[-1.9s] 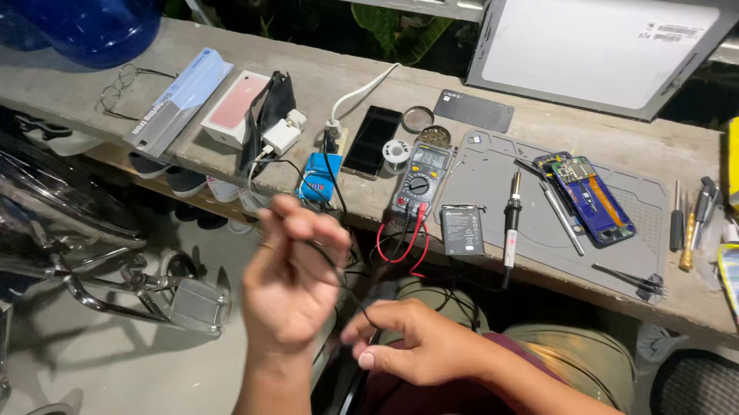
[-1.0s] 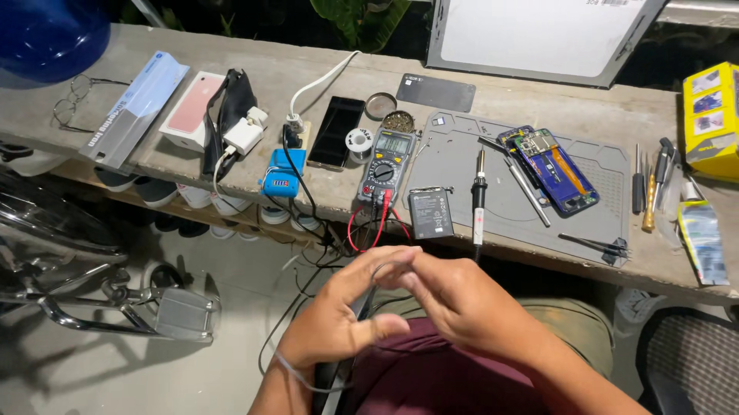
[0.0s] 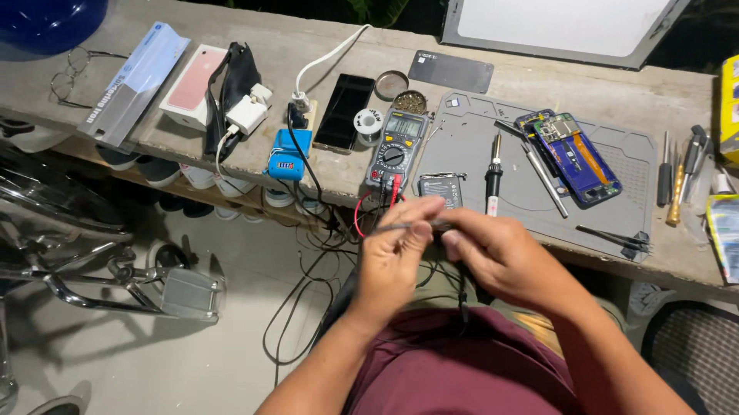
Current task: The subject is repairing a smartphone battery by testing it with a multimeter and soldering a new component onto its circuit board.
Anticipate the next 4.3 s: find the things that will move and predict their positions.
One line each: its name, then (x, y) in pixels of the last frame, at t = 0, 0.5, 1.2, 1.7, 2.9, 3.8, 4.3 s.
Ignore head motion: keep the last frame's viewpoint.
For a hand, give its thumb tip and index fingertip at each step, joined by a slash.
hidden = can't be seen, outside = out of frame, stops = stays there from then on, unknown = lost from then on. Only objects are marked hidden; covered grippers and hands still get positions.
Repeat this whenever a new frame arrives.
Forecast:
thin black cable with split ends: (393, 227) (421, 172) (419, 161) (404, 163) (394, 168) (392, 173) (390, 174)
left hand: (429, 225)/(442, 199) (470, 177)/(473, 169) (463, 160)/(468, 153) (426, 162)/(440, 157) (429, 169)/(428, 169) stops
right hand: (448, 240)/(429, 240) (458, 196)/(444, 183) (466, 187)/(461, 176) (467, 163)/(463, 156) (464, 174)/(465, 170) (466, 173)/(462, 171) (464, 174)/(460, 174)

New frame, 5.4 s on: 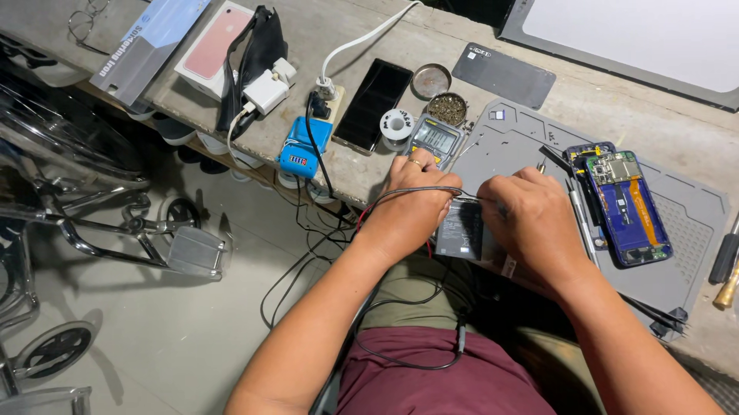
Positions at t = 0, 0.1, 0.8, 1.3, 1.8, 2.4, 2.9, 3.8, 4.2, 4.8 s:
thin black cable with split ends: (413, 189) (413, 189) (411, 189) (410, 190) (410, 184) (415, 180) (419, 169) (419, 172) (416, 171) (400, 200)
left hand: (448, 197)/(450, 196) (448, 197)/(449, 195) (438, 195)/(444, 199) (437, 195)/(444, 199) (438, 194)/(444, 198) (444, 195)/(448, 194) (444, 186)/(451, 191) (446, 187)/(453, 190) (445, 191)/(452, 191) (462, 222)/(468, 212)
right hand: (491, 202)/(488, 203) (491, 201)/(487, 204) (487, 201)/(485, 207) (487, 200)/(484, 205) (490, 201)/(489, 205) (490, 203)/(487, 204) (491, 203)/(488, 207) (490, 206)/(487, 207) (490, 204)/(485, 205) (487, 236)/(477, 223)

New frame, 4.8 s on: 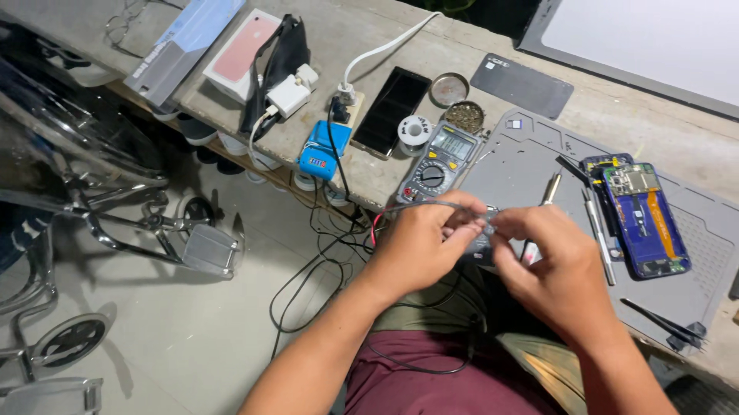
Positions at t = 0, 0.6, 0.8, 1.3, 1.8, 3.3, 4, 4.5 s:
thin black cable with split ends: (418, 204) (424, 226) (424, 227) (431, 231) (435, 206) (501, 259) (508, 260) (498, 260)
soldering iron with black and white handle: (547, 198) (547, 198) (547, 198) (547, 198) (547, 198) (703, 294) outside (722, 271)
left hand: (479, 227)/(486, 218) (484, 251)/(484, 231) (479, 253)/(484, 237) (481, 243)/(495, 238) (481, 212)/(484, 212) (559, 270)/(568, 267) (563, 269)/(572, 267) (551, 269)/(559, 267)
right hand: (504, 242)/(495, 228) (491, 254)/(493, 257) (488, 263)/(485, 258) (494, 254)/(492, 243) (500, 229)/(504, 229) (689, 334)/(708, 314) outside (730, 305)/outside

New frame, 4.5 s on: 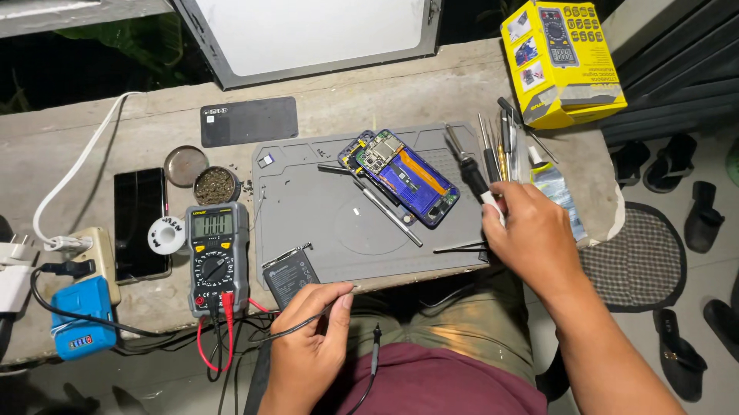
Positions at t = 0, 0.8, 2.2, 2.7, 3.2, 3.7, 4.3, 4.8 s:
thin black cable with split ends: (296, 327) (283, 327) (210, 318) (202, 315) (227, 311) (267, 284) (286, 279) (290, 269)
black phone battery: (277, 287) (277, 287) (277, 287) (279, 280) (311, 278) (301, 267) stops
left hand: (346, 297)/(352, 288) (334, 297)/(341, 288) (256, 280)/(262, 263) (230, 283)/(247, 271) (259, 277)/(271, 264) (308, 251)/(315, 242) (329, 252)/(324, 239) (326, 247)/(319, 246)
right hand: (493, 210)/(495, 186) (481, 210)/(492, 189) (302, 270)/(294, 245) (287, 308)/(271, 295) (356, 299)/(338, 281) (356, 263)/(352, 241) (364, 222)/(352, 213) (363, 238)/(351, 235)

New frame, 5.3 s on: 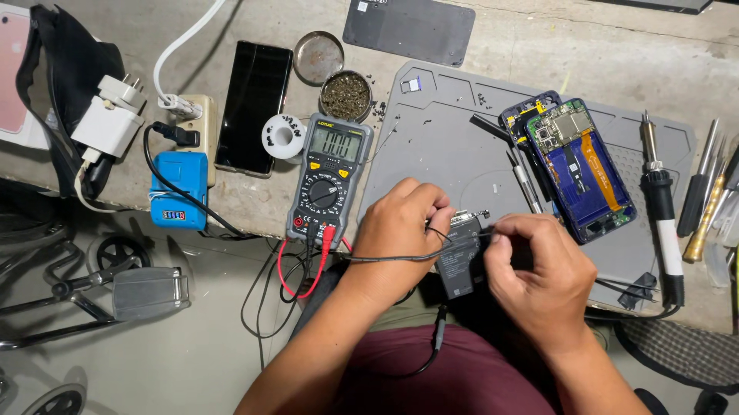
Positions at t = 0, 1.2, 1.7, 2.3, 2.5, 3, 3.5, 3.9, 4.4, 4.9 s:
thin black cable with split ends: (400, 258) (404, 303) (410, 318) (419, 341) (421, 343) (431, 344) (450, 363) (447, 366) (442, 360) (443, 356)
left hand: (444, 212)/(441, 213) (448, 233)/(450, 215) (457, 249)/(460, 245) (470, 267)/(479, 262) (476, 268)/(489, 258) (465, 285)/(474, 285) (464, 268)/(466, 249) (471, 251)/(471, 246) (420, 241)/(431, 229) (429, 236)/(432, 227)
right hand: (506, 232)/(500, 230) (496, 243)/(487, 244) (513, 250)/(521, 250) (485, 247)/(490, 232) (490, 247)/(481, 237) (481, 246)/(483, 236) (485, 250)/(488, 238) (473, 258)/(485, 246) (497, 230)/(492, 229) (477, 231)/(473, 228)

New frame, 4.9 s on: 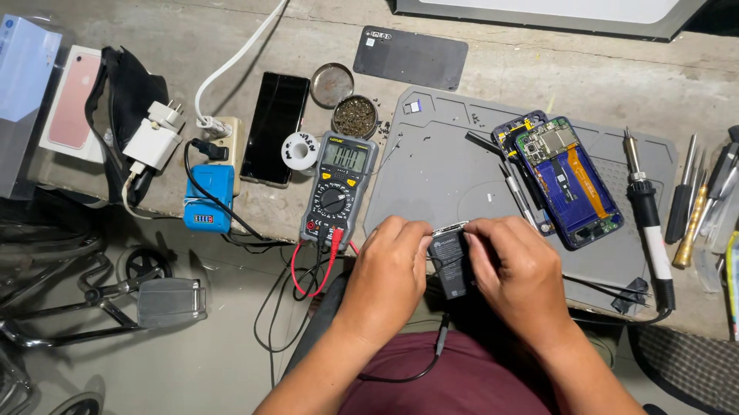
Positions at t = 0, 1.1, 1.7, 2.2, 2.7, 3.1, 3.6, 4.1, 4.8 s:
thin black cable with split ends: (439, 348) (439, 347) (436, 351) (426, 363) (427, 360) hidden hidden hidden (460, 335)
left hand: (426, 238)/(430, 230) (428, 234)/(428, 231) (439, 236)/(444, 220) (300, 109)/(295, 92) (298, 126)/(270, 77) (297, 117)/(262, 74) (292, 114)/(262, 78) (429, 213)/(423, 187) (492, 237)/(502, 224)
right hand: (470, 233)/(467, 230) (471, 230)/(468, 228) (459, 241)/(450, 225) (471, 233)/(462, 227) (470, 234)/(461, 228) (477, 226)/(467, 223) (512, 151)/(504, 151) (489, 189)/(479, 188) (520, 241)/(510, 228)

